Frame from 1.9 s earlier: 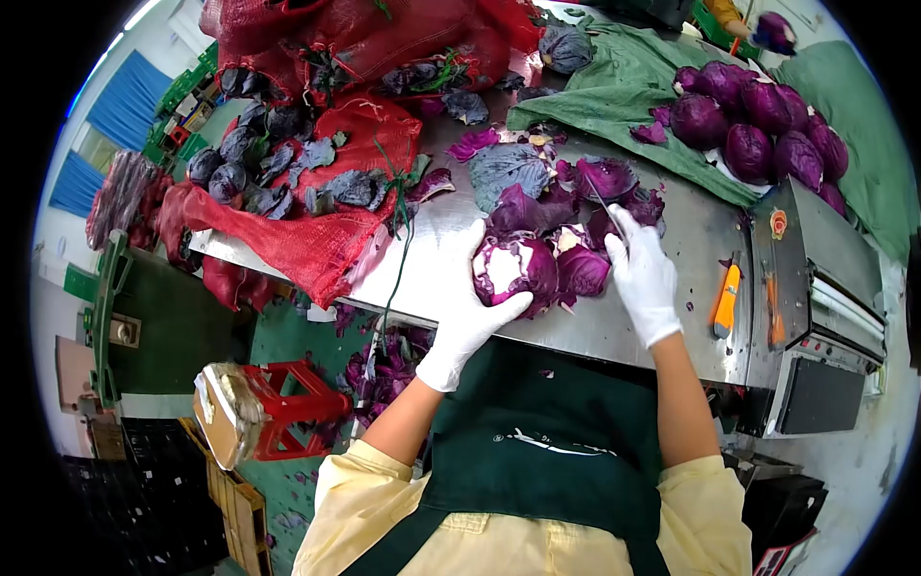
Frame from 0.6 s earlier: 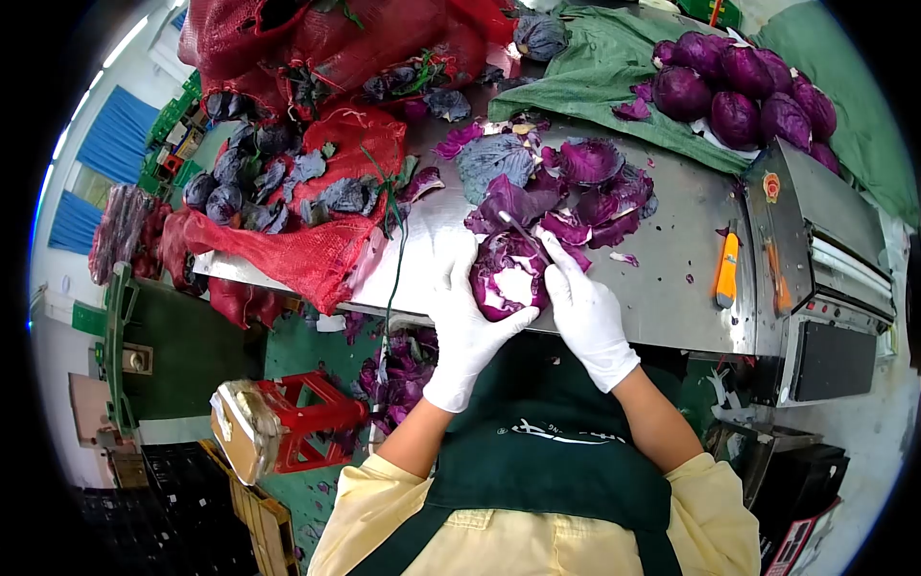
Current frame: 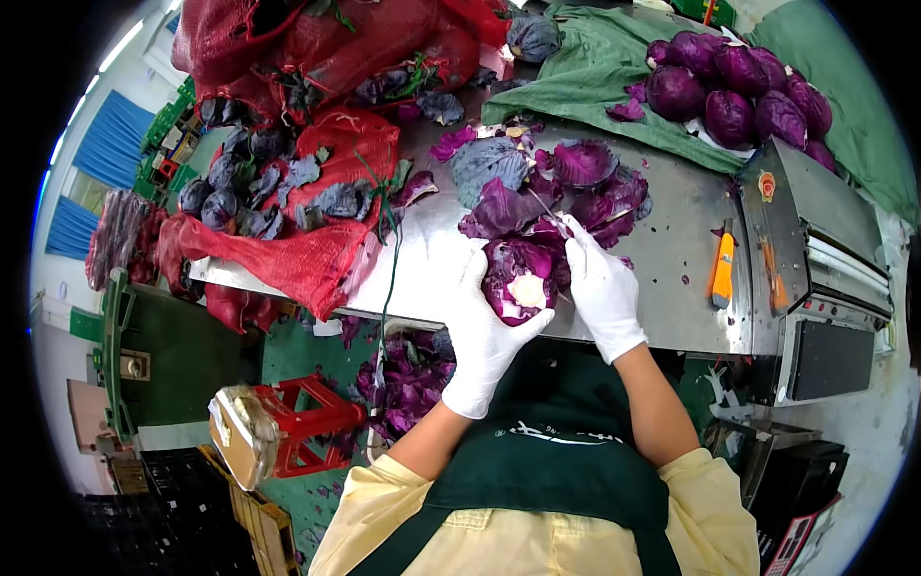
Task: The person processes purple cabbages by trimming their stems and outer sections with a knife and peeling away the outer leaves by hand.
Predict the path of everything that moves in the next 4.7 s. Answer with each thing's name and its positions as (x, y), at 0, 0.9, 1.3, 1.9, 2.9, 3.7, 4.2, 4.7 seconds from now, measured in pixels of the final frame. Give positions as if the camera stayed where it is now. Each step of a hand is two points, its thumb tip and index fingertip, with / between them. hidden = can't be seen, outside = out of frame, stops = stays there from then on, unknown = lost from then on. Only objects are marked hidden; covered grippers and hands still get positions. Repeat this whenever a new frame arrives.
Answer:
purple cabbage: (518, 281) (492, 277) (490, 285) (493, 283) (499, 290) (502, 286) (506, 282) (498, 250)
knife with wooden handle: (554, 217) (518, 225) (530, 224) (548, 221) (497, 270) (524, 255) (535, 220) (514, 218)
left hand: (543, 314)/(478, 252) (482, 283)/(443, 254) (517, 295)/(435, 247) (509, 289)/(442, 248) (525, 306)/(457, 245) (529, 307)/(460, 241) (526, 316)/(463, 231) (523, 280)/(455, 209)
right hand: (560, 246)/(567, 222) (513, 256)/(518, 237) (516, 271)/(519, 242) (529, 248)/(532, 241) (514, 294)/(504, 262) (530, 284)/(523, 247) (540, 236)/(539, 220) (534, 241)/(527, 215)

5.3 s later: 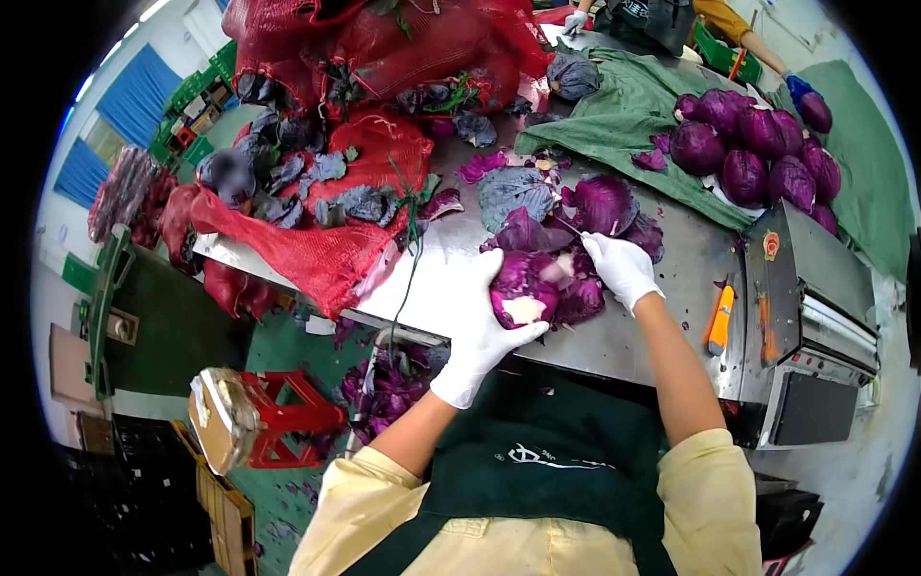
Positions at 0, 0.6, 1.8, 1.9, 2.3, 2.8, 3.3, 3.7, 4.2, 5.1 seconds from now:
purple cabbage: (524, 291) (527, 276) (487, 263) (488, 263) (495, 254) (507, 246) (496, 237) (483, 256) (492, 255) (453, 286)
knife with wooden handle: (576, 232) hidden (528, 248) (533, 237) (551, 213) (546, 215) (539, 197) (521, 243) (526, 225) (555, 230)
left hand: (541, 324)/(497, 254) (540, 310)/(487, 247) (495, 269)/(449, 236) (498, 268)/(448, 238) (503, 253)/(453, 229) (521, 261)/(476, 211) (507, 274)/(459, 225) (498, 283)/(440, 232) (512, 276)/(459, 224) (471, 303)/(419, 262)
right hand: (587, 233)/(589, 230) (556, 232)/(569, 221) (519, 273)/(533, 239) (527, 262)/(535, 243) (537, 233)/(540, 245) (524, 235)/(537, 206) (548, 218)/(556, 218) (504, 259)/(513, 232) (527, 237)/(532, 239) (561, 245)/(567, 243)

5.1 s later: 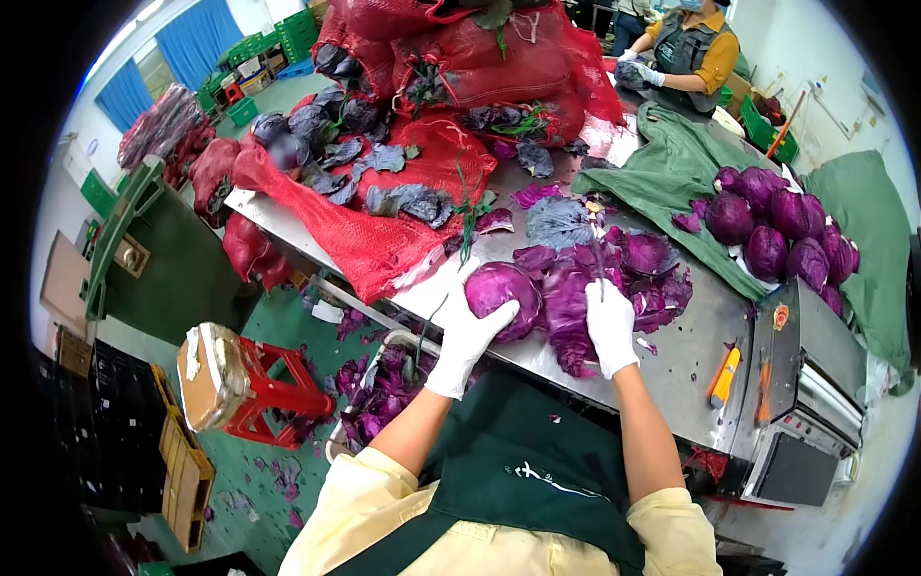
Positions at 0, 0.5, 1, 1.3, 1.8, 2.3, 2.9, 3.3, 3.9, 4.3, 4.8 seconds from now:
purple cabbage: (502, 300) (574, 308) (563, 327) (565, 312) (575, 326) (580, 324) (561, 331) (573, 307) (583, 315) (595, 309) (584, 318)
knife with wooden handle: (599, 271) (586, 282) (571, 292) (581, 281) (601, 282) (614, 299) (614, 288) (612, 298) (619, 287) (613, 281) (649, 298)
left hand: (517, 318)/(473, 270) (569, 345)/(569, 279) (567, 347)/(566, 277) (566, 345)/(565, 273) (573, 361)/(551, 283) (596, 348)/(547, 278) (574, 344)/(533, 288) (581, 335)/(547, 258) (590, 340)/(558, 265) (598, 344)/(575, 268) (590, 335)/(558, 264)
right hand: (602, 285)/(606, 285) (582, 309)/(582, 282) (587, 314)/(586, 287) (594, 298)/(593, 283) (587, 306)/(588, 297) (616, 323)/(606, 314) (600, 312)/(600, 289) (592, 314)/(602, 283) (612, 315)/(613, 296) (607, 321)/(617, 294) (647, 311)/(640, 298)

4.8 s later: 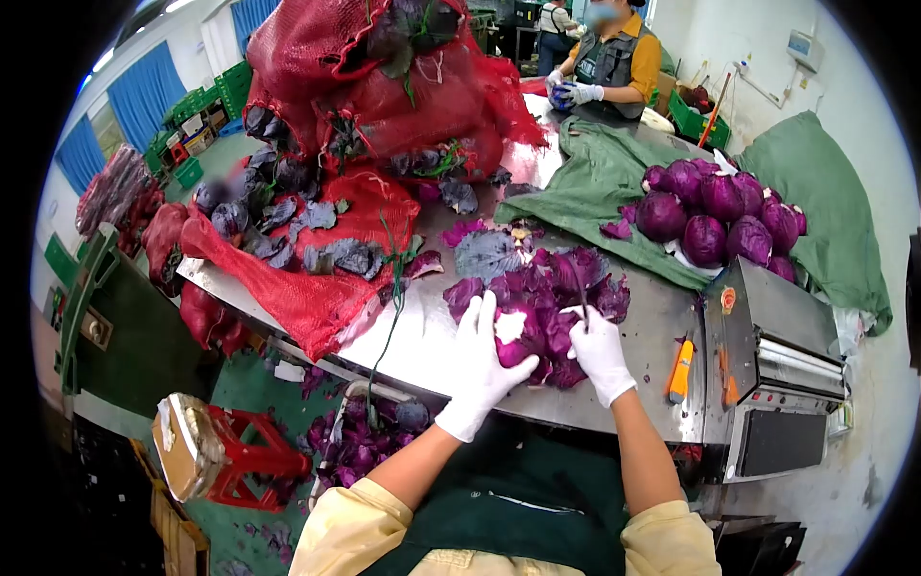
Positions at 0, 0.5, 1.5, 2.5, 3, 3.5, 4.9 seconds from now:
purple cabbage: (517, 336) (442, 317) (514, 350) (491, 344) (492, 348) (507, 336) (613, 321)
knife with wooden handle: (583, 302) (604, 277) (577, 291) (539, 320) (517, 337) hidden (604, 394)
left hand: (527, 350)/(480, 288) (402, 309)/(444, 299) (472, 329)/(515, 336) (463, 330)/(479, 314) (484, 339)/(468, 311) (508, 346)/(479, 297) (552, 322)/(538, 282)
right hand: (582, 316)/(573, 304) (596, 302)/(595, 285) (561, 300)/(561, 305) (536, 352)/(545, 310) (517, 355)/(529, 329) (532, 348)/(537, 305) (644, 329)/(603, 328)

